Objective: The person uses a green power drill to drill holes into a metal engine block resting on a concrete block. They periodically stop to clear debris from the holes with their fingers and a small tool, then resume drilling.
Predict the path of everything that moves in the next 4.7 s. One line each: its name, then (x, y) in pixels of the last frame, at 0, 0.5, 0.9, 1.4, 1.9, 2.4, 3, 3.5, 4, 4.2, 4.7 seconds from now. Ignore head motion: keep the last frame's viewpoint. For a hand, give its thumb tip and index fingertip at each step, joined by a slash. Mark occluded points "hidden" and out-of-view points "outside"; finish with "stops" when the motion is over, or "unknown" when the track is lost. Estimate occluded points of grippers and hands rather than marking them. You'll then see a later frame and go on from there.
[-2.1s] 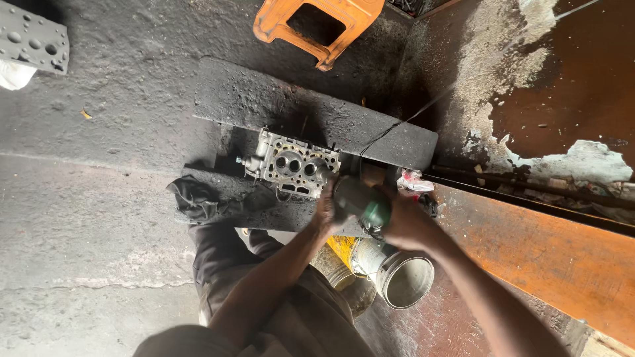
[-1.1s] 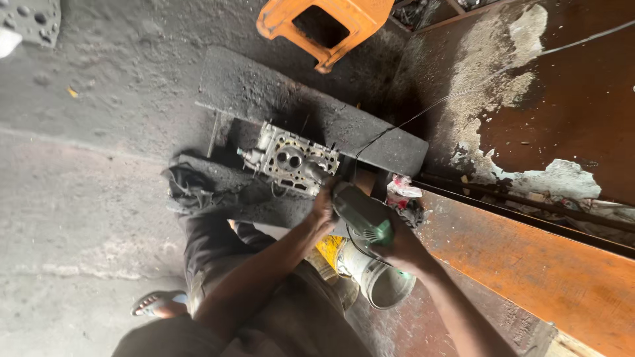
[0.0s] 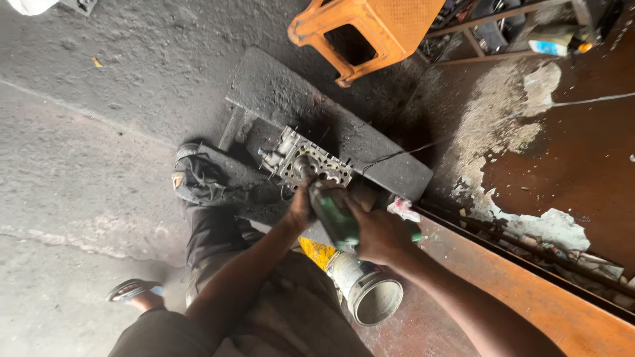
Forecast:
green power drill: (332, 211) (343, 196) (344, 195) (329, 202) (323, 235) (326, 265) (339, 227) stops
left hand: (310, 171)/(337, 176) (323, 156)/(336, 163) (326, 157)/(332, 162) (310, 163)/(332, 164) (345, 192)/(353, 204) (393, 269)/(385, 259) (319, 278)/(314, 262) (258, 282)/(239, 275) (254, 286)/(239, 279) (251, 289)/(235, 281) (261, 300)/(247, 294)
right hand: (361, 253)/(346, 190) (379, 234)/(355, 176) (374, 200)/(345, 197) (354, 242)/(341, 181) (342, 299)/(356, 259) (354, 324)/(358, 306) (374, 279)/(378, 272) (374, 275)/(391, 262) (392, 279)/(392, 273) (387, 282)/(386, 279) (402, 302)/(403, 292)

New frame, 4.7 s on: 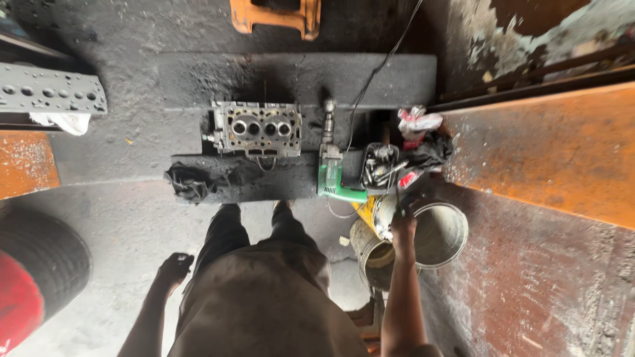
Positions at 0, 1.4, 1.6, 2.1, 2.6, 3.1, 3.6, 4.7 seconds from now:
black-handled screwdriver: (399, 201) (260, 187) (244, 180) (162, 219) outside (112, 257) (248, 197) (242, 159)
left hand: (199, 250)/(193, 250) (45, 192)/outside outside outside outside outside (88, 296)/(81, 299) (130, 295)/(133, 311)
right hand: (397, 206)/(401, 195) (253, 194)/(259, 194) (238, 193)/(245, 193) (66, 306)/(60, 295) outside (134, 279)/(148, 264) (246, 201)/(253, 203) (242, 166)/(248, 160)

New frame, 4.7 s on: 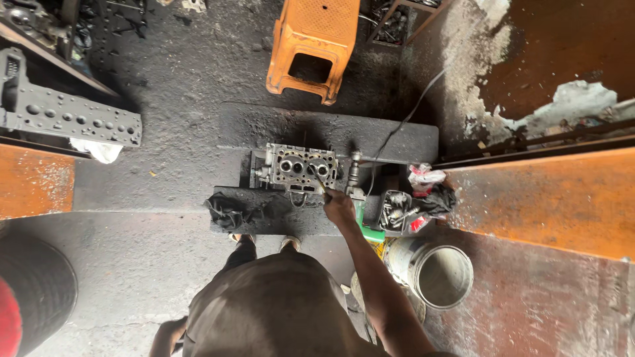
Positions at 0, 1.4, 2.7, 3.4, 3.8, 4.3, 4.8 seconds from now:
black-handled screwdriver: (322, 186) (363, 202) (343, 203) (327, 193) (324, 187) (326, 190) (316, 191)
left hand: (200, 304)/(198, 322) (198, 291)/(203, 298) (210, 308)/(212, 316) (201, 290)/(200, 311) (196, 285)/(201, 300) (196, 288)/(197, 305) (204, 275)/(206, 292)
right hand: (323, 192)/(325, 188) (358, 204)/(361, 195) (335, 198)/(333, 204) (328, 194)/(326, 201) (326, 187)/(324, 193) (329, 191)/(327, 193) (314, 196)/(315, 194)

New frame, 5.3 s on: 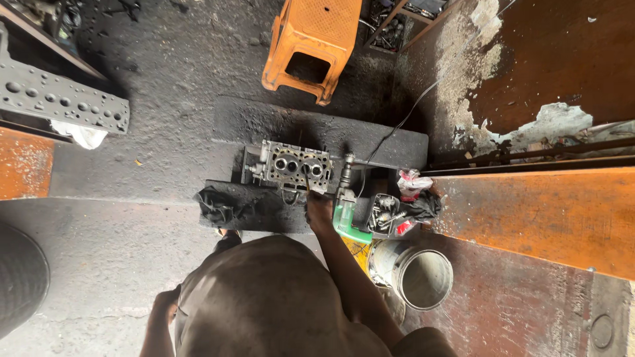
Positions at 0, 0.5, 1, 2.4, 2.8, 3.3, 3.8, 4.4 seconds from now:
black-handled screwdriver: (309, 188) (330, 179) (331, 152) (323, 120) (327, 127) (330, 150) (325, 154) (317, 155)
left hand: (190, 270)/(191, 289) (186, 297)/(190, 310) (207, 317)/(210, 334) (265, 145)/(264, 135) (280, 119)/(264, 112) (317, 135)/(323, 135) (315, 130)/(316, 132) (308, 136)/(310, 136)
right hand: (308, 186)/(305, 194) (328, 176)/(330, 177) (331, 148)/(337, 139) (347, 94)/(338, 97) (336, 109)/(339, 114) (338, 152)/(339, 153) (329, 156)/(331, 156) (318, 158)/(318, 163)

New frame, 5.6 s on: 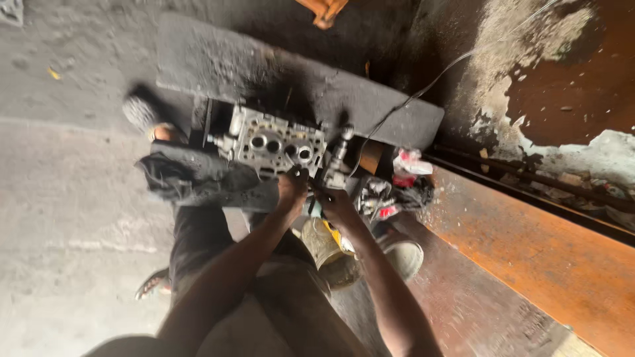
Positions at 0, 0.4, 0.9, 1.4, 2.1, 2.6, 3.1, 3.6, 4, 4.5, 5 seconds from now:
black-handled screwdriver: (313, 183) (295, 193) (271, 188) (314, 194) (314, 203) (297, 209) (300, 215) (325, 214) (334, 193) (323, 211) (305, 213)
left hand: (309, 163)/(302, 157) (302, 171)/(301, 176) (273, 168)/(279, 174) (322, 173)/(318, 158) (318, 181)/(319, 186) (300, 180)/(291, 171) (308, 188)/(309, 197) (320, 189)/(319, 187) (328, 170)/(331, 171) (322, 188)/(318, 186) (310, 179)/(313, 186)
right hand: (314, 190)/(308, 189) (291, 196)/(292, 183) (273, 196)/(276, 180) (319, 203)/(318, 194) (317, 210)/(312, 203) (281, 219)/(283, 199) (296, 220)/(295, 202) (324, 211)/(317, 204) (331, 194)/(330, 192) (326, 210)/(317, 213) (303, 206)/(305, 198)

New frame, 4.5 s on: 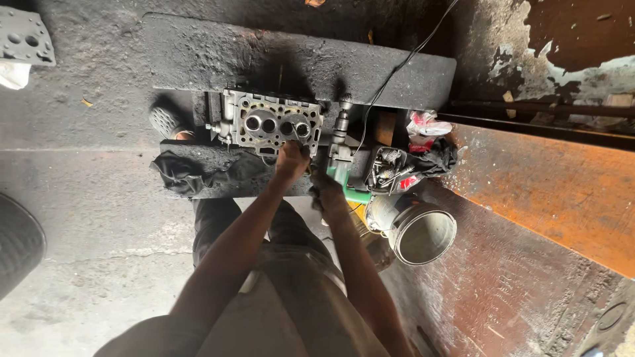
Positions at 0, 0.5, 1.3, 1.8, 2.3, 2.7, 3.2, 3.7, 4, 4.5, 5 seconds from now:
black-handled screwdriver: (311, 169) (281, 167) (284, 167) (286, 160) (267, 165) (262, 167) (278, 158) (258, 139) (252, 136) (272, 134) (270, 114)
left hand: (311, 150)/(307, 148) (290, 137)/(296, 145) (294, 138)/(291, 149) (284, 122)/(290, 126) (272, 134)/(277, 144) (260, 139)/(266, 142) (274, 142)/(283, 134) (237, 107)/(255, 108) (228, 113)/(243, 105) (242, 117)/(258, 121) (245, 104)/(256, 101)
right hand: (311, 166)/(306, 172) (277, 160)/(281, 152) (285, 157)/(280, 160) (290, 165)/(288, 158) (262, 163)/(263, 156) (268, 181)/(267, 170) (282, 164)/(290, 168) (268, 140)/(264, 133) (257, 138)/(259, 132) (277, 141)/(281, 138) (282, 123)/(286, 116)

